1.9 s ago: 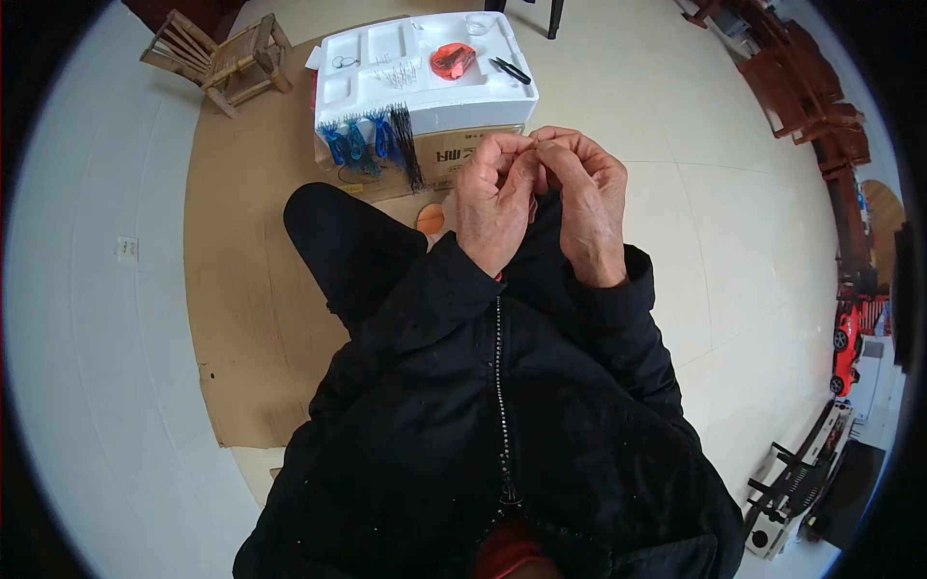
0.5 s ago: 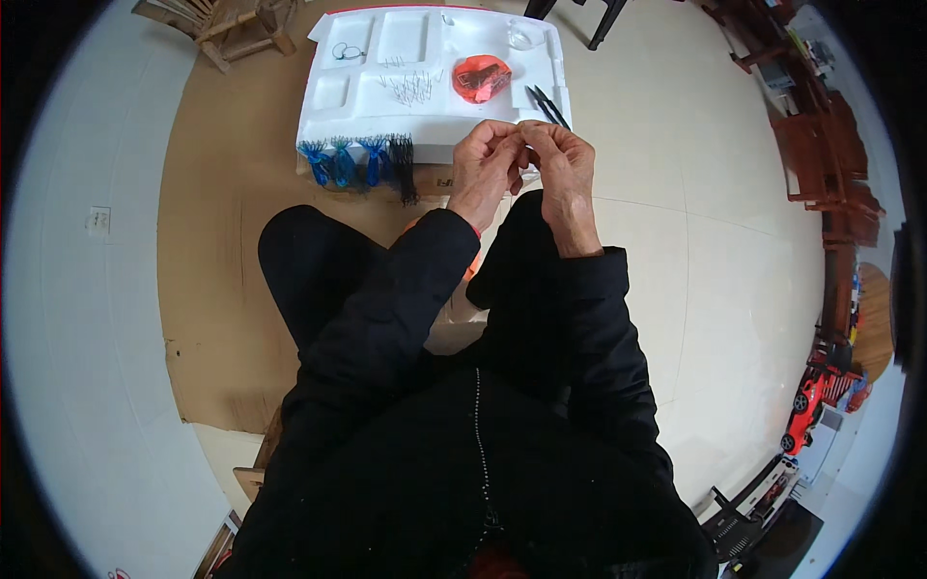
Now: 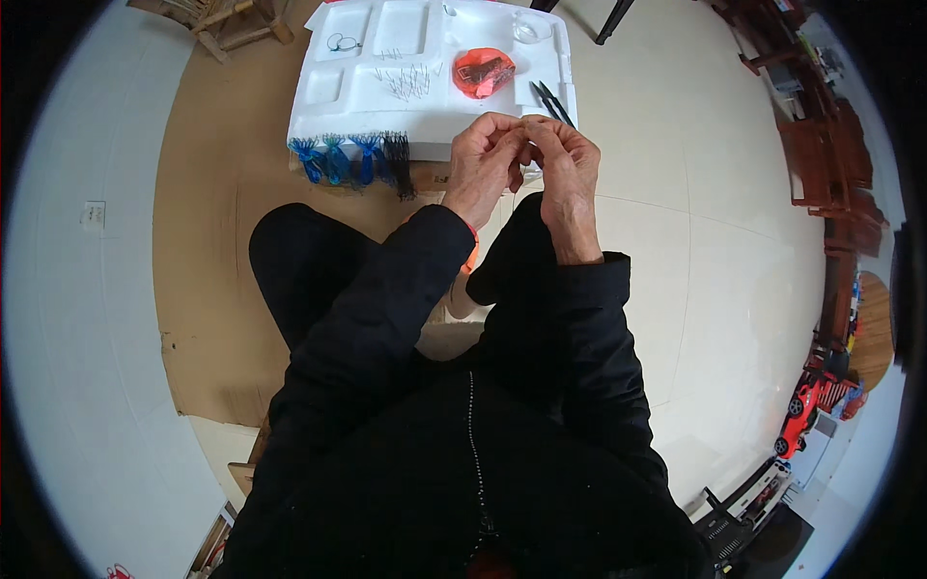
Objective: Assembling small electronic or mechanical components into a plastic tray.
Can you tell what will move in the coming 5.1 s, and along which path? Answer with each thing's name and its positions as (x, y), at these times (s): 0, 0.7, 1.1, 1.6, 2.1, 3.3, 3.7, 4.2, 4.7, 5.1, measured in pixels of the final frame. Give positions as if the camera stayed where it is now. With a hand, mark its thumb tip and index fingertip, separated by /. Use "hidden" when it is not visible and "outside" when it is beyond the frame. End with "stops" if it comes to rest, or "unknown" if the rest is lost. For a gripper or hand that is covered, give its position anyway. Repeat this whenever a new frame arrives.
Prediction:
thin black wire with small socket: (527, 168) (538, 175) (538, 174) (539, 173) (539, 174) (543, 173) stops
left hand: (523, 132)/(529, 133) (532, 133)/(539, 134) (535, 133)/(540, 135) (537, 133)/(541, 136) (537, 135)/(544, 137) (543, 140)/(548, 142) unknown
right hand: (534, 126)/(522, 128) (544, 127)/(533, 127) (547, 126)/(536, 126) (548, 126)/(536, 128) (550, 128)/(536, 130) (562, 132)/(544, 133) (566, 131)/(546, 129) (567, 130)/(550, 130) (568, 129)/(554, 133) (568, 134)/(554, 140)

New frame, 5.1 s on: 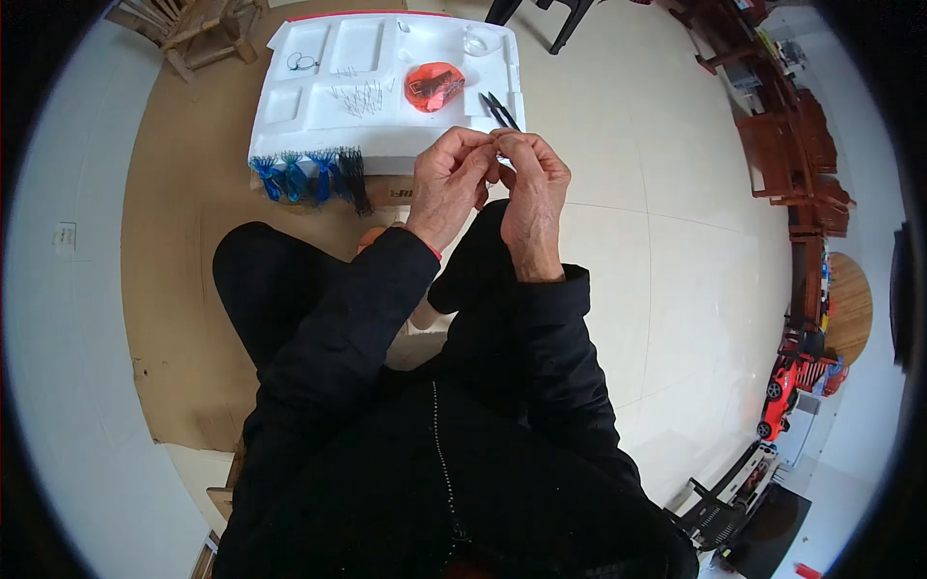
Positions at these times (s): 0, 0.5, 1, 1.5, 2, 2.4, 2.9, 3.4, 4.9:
left hand: (491, 147)/(497, 150) (492, 147)/(498, 149) (494, 147)/(502, 147) (494, 150)/(503, 151) (516, 150)/(523, 151) (538, 156)/(545, 158) (557, 164)/(563, 169) (571, 179)/(575, 180) (552, 175)/(556, 174)
right hand: (514, 139)/(500, 146) (511, 141)/(498, 145) (514, 140)/(499, 146) (516, 141)/(504, 146) (530, 143)/(522, 141) (556, 151)/(547, 148) (575, 161)/(563, 160) (588, 175)/(580, 174) (569, 174)/(566, 174)

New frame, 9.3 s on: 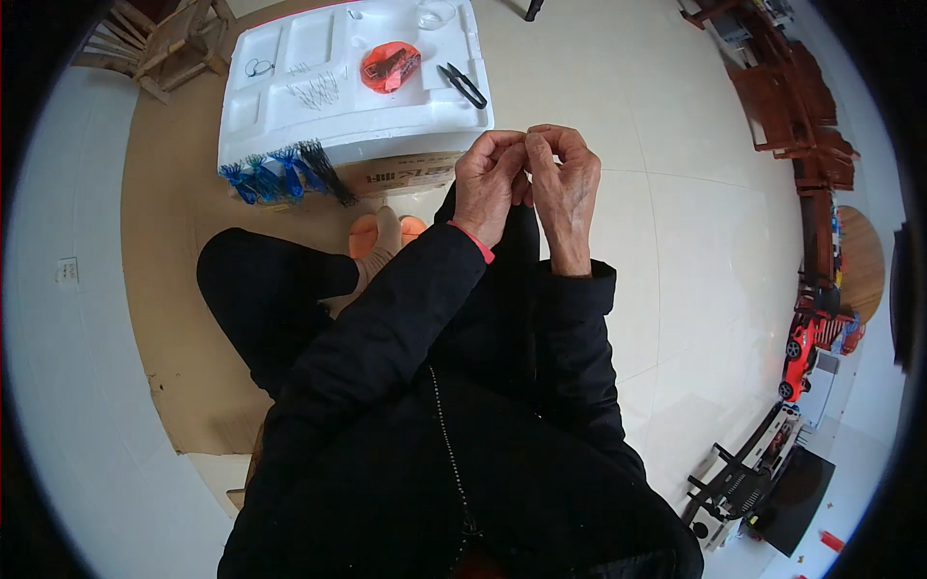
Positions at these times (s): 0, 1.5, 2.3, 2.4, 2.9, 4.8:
thin black wire with small socket: hidden (514, 157) (416, 247) (426, 251) (433, 245) (418, 251)
left hand: (524, 143)/(529, 144) (485, 135)/(491, 134) (389, 178)/(397, 170) (387, 183)/(397, 177) (391, 188)/(402, 185) (368, 206)/(377, 203)
right hand: (537, 134)/(533, 138) (529, 135)/(522, 135) (585, 507)/(578, 496) outside/(571, 577) outside outside

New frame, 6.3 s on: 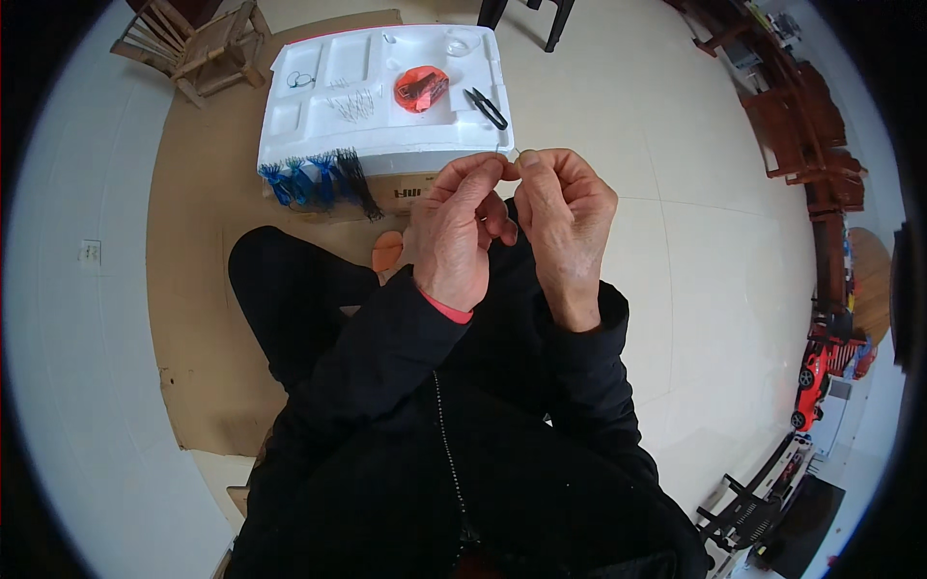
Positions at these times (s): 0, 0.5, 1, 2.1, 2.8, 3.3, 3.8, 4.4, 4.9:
thin black wire with small socket: (510, 168) (515, 161) (524, 205) (536, 133) (544, 128) (548, 132) stops
tiny clear bulb with metal leads: (517, 153) (516, 146) (522, 147) (540, 122) (546, 117) (550, 119) (552, 120) stops
left hand: (485, 163)/(501, 160) (499, 152)/(517, 155) (506, 158)/(521, 157) (524, 133)/(540, 132) (533, 130)/(546, 128) (536, 133)/(548, 130) (537, 135)/(550, 132) stops
right hand: (532, 152)/(520, 171) (536, 150)/(528, 168) (537, 147)/(530, 167) (556, 125)/(546, 146) (565, 123)/(553, 144) (561, 120)/(554, 135) (568, 125)/(557, 148) stops

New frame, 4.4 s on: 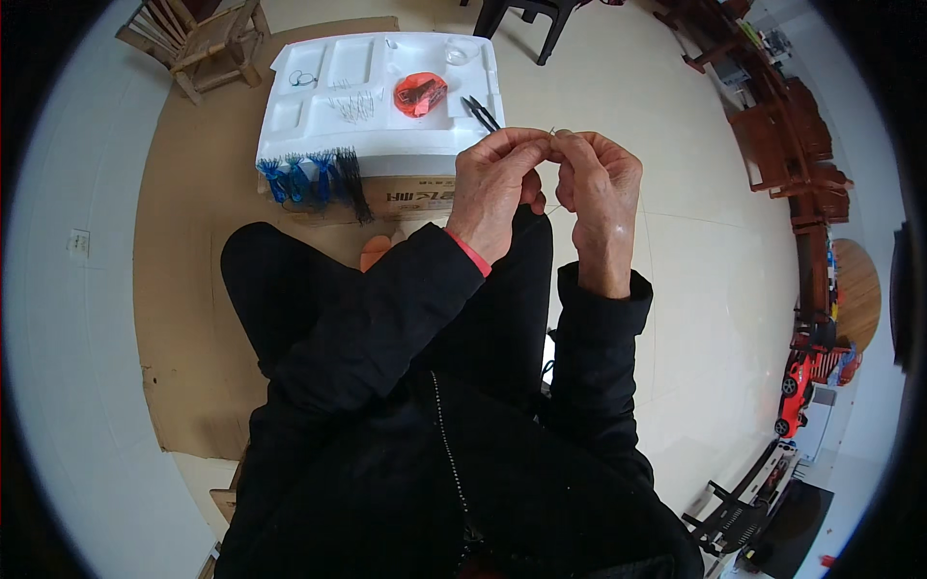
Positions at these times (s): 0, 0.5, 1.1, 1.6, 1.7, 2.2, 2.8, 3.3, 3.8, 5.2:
thin black wire with small socket: (547, 142) (551, 143) (550, 142) (550, 142) (551, 142) (550, 142) (554, 145) (556, 146) (537, 159) (514, 241)
tiny clear bulb with metal leads: (552, 132) (555, 131) (555, 131) (557, 132) (558, 131) (557, 131) (560, 135) (562, 136) (539, 150) (517, 233)
left hand: (539, 142)/(549, 145) (540, 144)/(552, 141) (542, 143)/(553, 145) (542, 144)/(553, 142) (541, 144)/(553, 142) (543, 143)/(554, 142) (545, 148)/(557, 147) (546, 149)/(559, 148) (521, 154)/(531, 155) (508, 242)/(515, 238)
right hand: (568, 132)/(555, 151) (570, 135)/(556, 151) (570, 135)/(556, 151) (571, 134)/(558, 153) (570, 133)/(557, 152) (571, 133)/(555, 153) (571, 138)/(557, 157) (576, 136)/(556, 154) (579, 150)/(558, 158) (568, 214)/(519, 220)

